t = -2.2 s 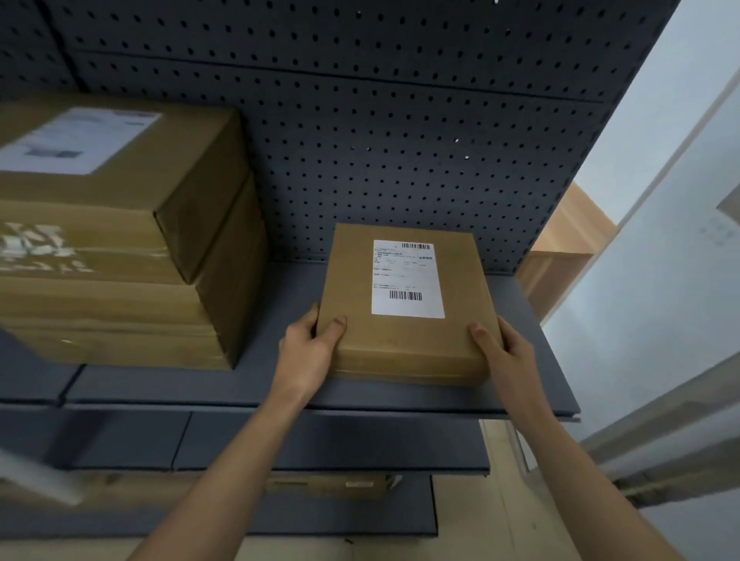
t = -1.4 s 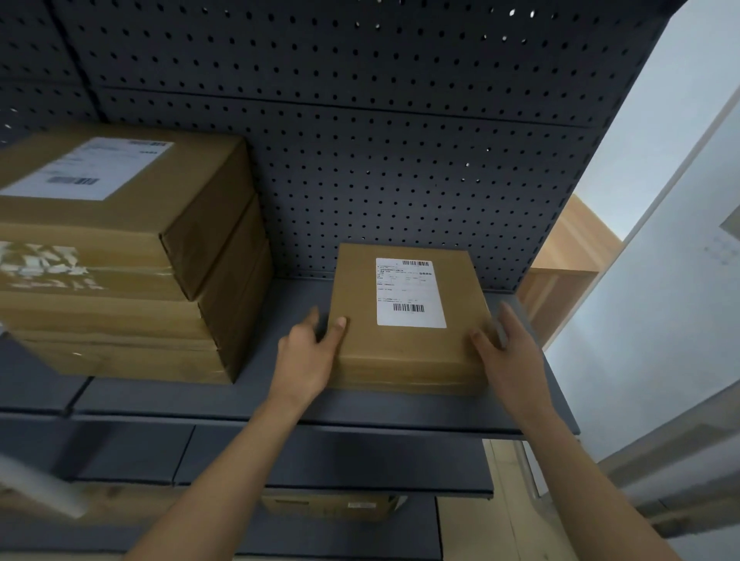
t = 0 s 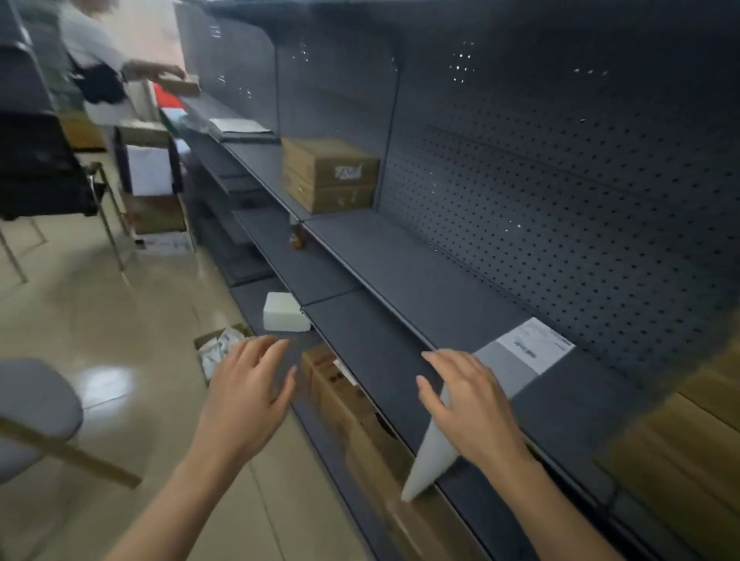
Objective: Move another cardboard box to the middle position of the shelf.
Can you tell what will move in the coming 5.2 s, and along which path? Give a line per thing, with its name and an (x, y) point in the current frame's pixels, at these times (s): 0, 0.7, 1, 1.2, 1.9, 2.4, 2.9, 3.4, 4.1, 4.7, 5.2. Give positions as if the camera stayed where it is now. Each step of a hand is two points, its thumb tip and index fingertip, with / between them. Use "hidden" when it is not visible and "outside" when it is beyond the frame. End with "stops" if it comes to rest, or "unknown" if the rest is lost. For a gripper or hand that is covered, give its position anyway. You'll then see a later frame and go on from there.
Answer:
flat brown cardboard box: (331, 161) (331, 161) (331, 161) (331, 161) (331, 161) (324, 159) (326, 156) (354, 171) (401, 235) (417, 240) (425, 243)
left hand: (292, 368)/(282, 349) (185, 260)/(174, 258) (152, 229)/(146, 232) (167, 203)/(165, 198) (268, 146)/(269, 143) (297, 138)/(302, 144) (298, 138)/(307, 139) (327, 155)/(337, 155) (374, 221)/(383, 217) (392, 234)/(396, 230) (405, 235)/(416, 222)
right hand: (422, 377)/(427, 355) (260, 253)/(261, 241) (230, 229)/(232, 224) (236, 204)/(243, 198) (312, 153)/(336, 162) (320, 151)/(344, 162) (329, 161)/(341, 159) (357, 181)/(369, 181) (417, 262)/(430, 259) (444, 274)/(451, 264) (483, 306)/(490, 305)

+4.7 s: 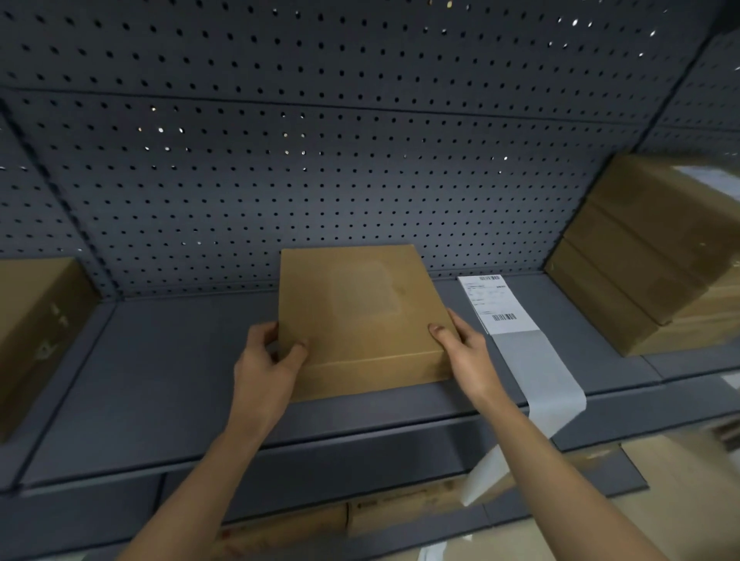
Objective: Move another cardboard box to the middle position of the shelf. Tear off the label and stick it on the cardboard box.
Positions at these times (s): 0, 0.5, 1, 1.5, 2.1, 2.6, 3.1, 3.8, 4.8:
white shipping label: (497, 303) (497, 303) (497, 303) (494, 305) (524, 286) (536, 284) (535, 284) (534, 287) (551, 297)
long strip of label backing paper: (543, 379) (543, 379) (543, 379) (548, 379) (569, 373) (579, 378) (579, 383) (571, 384) (554, 370)
left hand: (302, 339)/(284, 323) (341, 327)/(335, 295) (496, 319)/(500, 310) (507, 324)/(506, 324) (528, 320)/(516, 318) (550, 324)/(548, 319) (559, 329)/(569, 319) (550, 332)/(558, 325) (512, 347)/(516, 342)
right hand: (432, 328)/(426, 310) (483, 321)/(477, 311) (528, 341)/(539, 317) (535, 340)/(541, 309) (565, 325)/(566, 300) (566, 322)/(559, 310) (563, 327)/(551, 312) (562, 334)/(549, 320) (596, 282)/(592, 283)

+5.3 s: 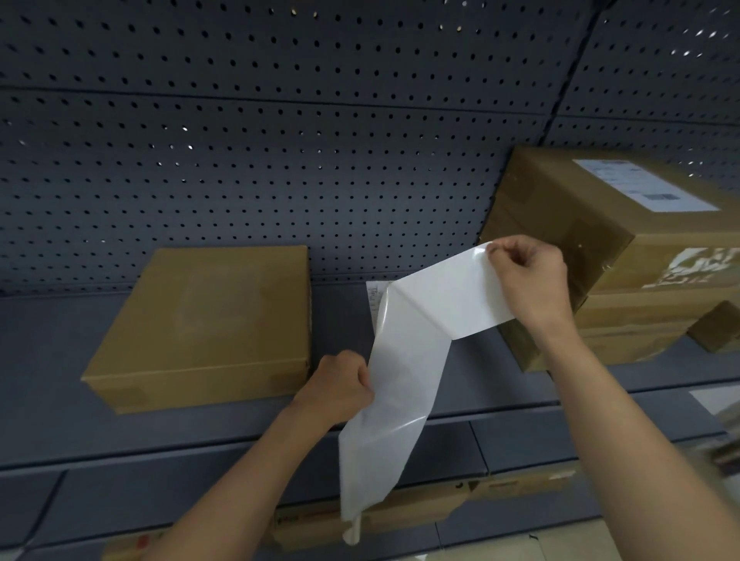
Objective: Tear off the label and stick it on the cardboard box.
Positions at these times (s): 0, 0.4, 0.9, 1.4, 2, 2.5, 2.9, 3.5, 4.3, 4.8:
white shipping label: (456, 291) (468, 263) (433, 238) (218, 260) (196, 261) (199, 252) (220, 273) (217, 289) stops
left hand: (358, 390)/(361, 391) (347, 413)/(350, 416) (350, 453)/(349, 443) (215, 257)/(255, 279) (158, 273)/(179, 270) (170, 270)/(189, 265) (168, 288)/(173, 283) (176, 318)/(171, 267) (179, 339)/(175, 263) (181, 338)/(173, 260)
right hand: (495, 249)/(484, 251) (513, 221)/(503, 219) (476, 217)/(465, 212) (251, 276)/(234, 274) (221, 264)/(222, 263) (221, 252)/(214, 258) (231, 281)/(243, 282) (232, 320)/(238, 298) (227, 333)/(231, 299) (227, 333)/(232, 292)

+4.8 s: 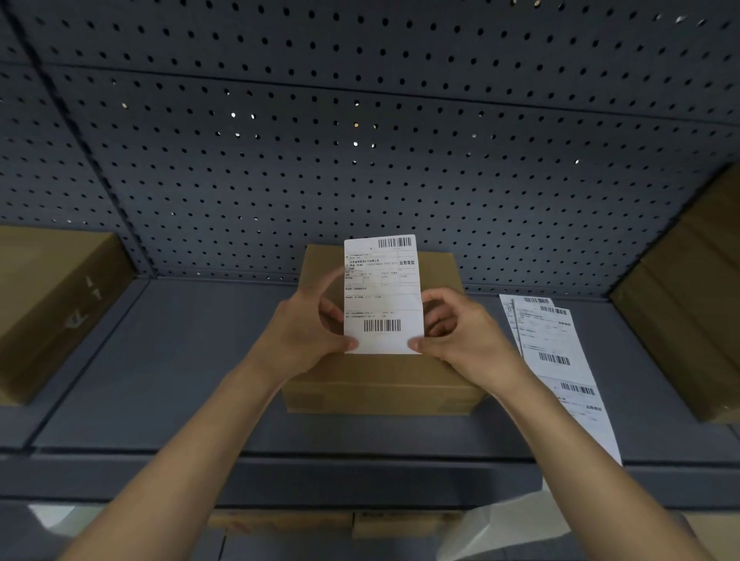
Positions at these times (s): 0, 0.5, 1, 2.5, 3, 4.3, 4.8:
left hand: (359, 346)/(353, 264) (356, 342)/(350, 262) (360, 328)/(336, 263) (335, 276)/(314, 246) (328, 285)/(322, 286) stops
right hand: (406, 346)/(411, 304) (407, 342)/(414, 290) (404, 329)/(427, 271) (413, 268)/(417, 262) (397, 386)/(380, 319) (374, 366)/(361, 287) (357, 326)/(359, 260)

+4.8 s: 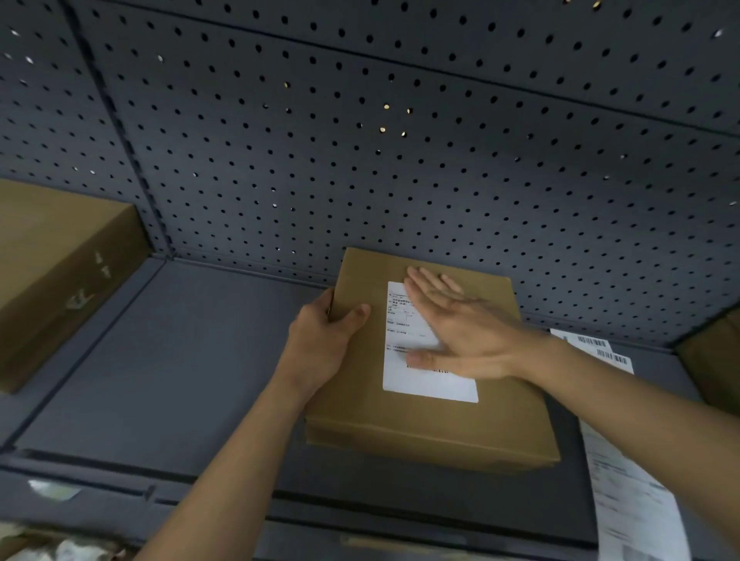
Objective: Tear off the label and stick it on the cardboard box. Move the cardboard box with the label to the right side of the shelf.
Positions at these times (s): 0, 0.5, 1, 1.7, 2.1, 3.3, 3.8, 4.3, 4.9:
flat brown cardboard box: (429, 359) (429, 359) (429, 359) (429, 359) (429, 359) (421, 361) (428, 370) (427, 389) (627, 528)
white shipping label: (428, 342) (428, 342) (428, 342) (428, 342) (428, 342) (425, 343) (431, 349) (432, 370) (664, 521)
left hand: (365, 299)/(363, 294) (346, 291)/(360, 308) (344, 291)/(356, 311) (343, 290)/(353, 310) (344, 290)/(358, 307) (343, 295)/(324, 288) (331, 372)/(345, 363) (329, 398)/(343, 383) (485, 527)/(527, 515)
right hand: (403, 359)/(408, 275) (404, 484)/(377, 349) (373, 323)/(378, 254) (391, 472)/(372, 339) (386, 354)/(399, 273) (527, 387)/(550, 333) (519, 383)/(510, 363) (523, 405)/(516, 370) outside

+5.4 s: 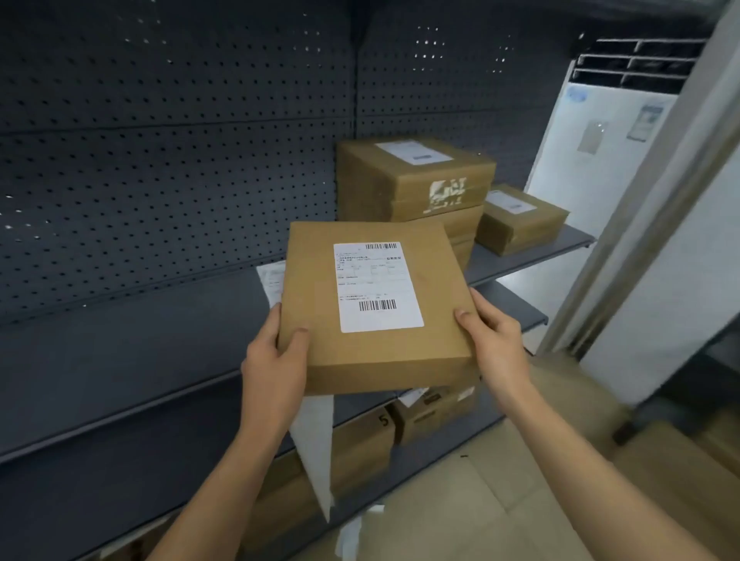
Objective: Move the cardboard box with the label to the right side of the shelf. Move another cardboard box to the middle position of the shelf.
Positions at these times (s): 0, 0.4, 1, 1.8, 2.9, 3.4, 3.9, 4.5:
flat brown cardboard box: (377, 304) (529, 294) (609, 226) (563, 169) (538, 178) (536, 181) (536, 181) hidden
white shipping label: (377, 286) (532, 279) (613, 215) (560, 159) (533, 168) (534, 169) (534, 169) hidden
left hand: (301, 320)/(301, 291) (459, 300)/(443, 273) (550, 226)/(541, 211) (529, 179)/(520, 169) (517, 180)/(510, 179) (522, 178)/(506, 173) (483, 224)/(468, 229) (285, 502)/(235, 525)
right hand: (460, 307)/(465, 278) (602, 313)/(601, 284) (679, 244)/(686, 224) (598, 168)/(589, 159) (559, 171)/(555, 164) (557, 165)/(546, 161) (508, 204)/(492, 201) (321, 365)/(285, 349)

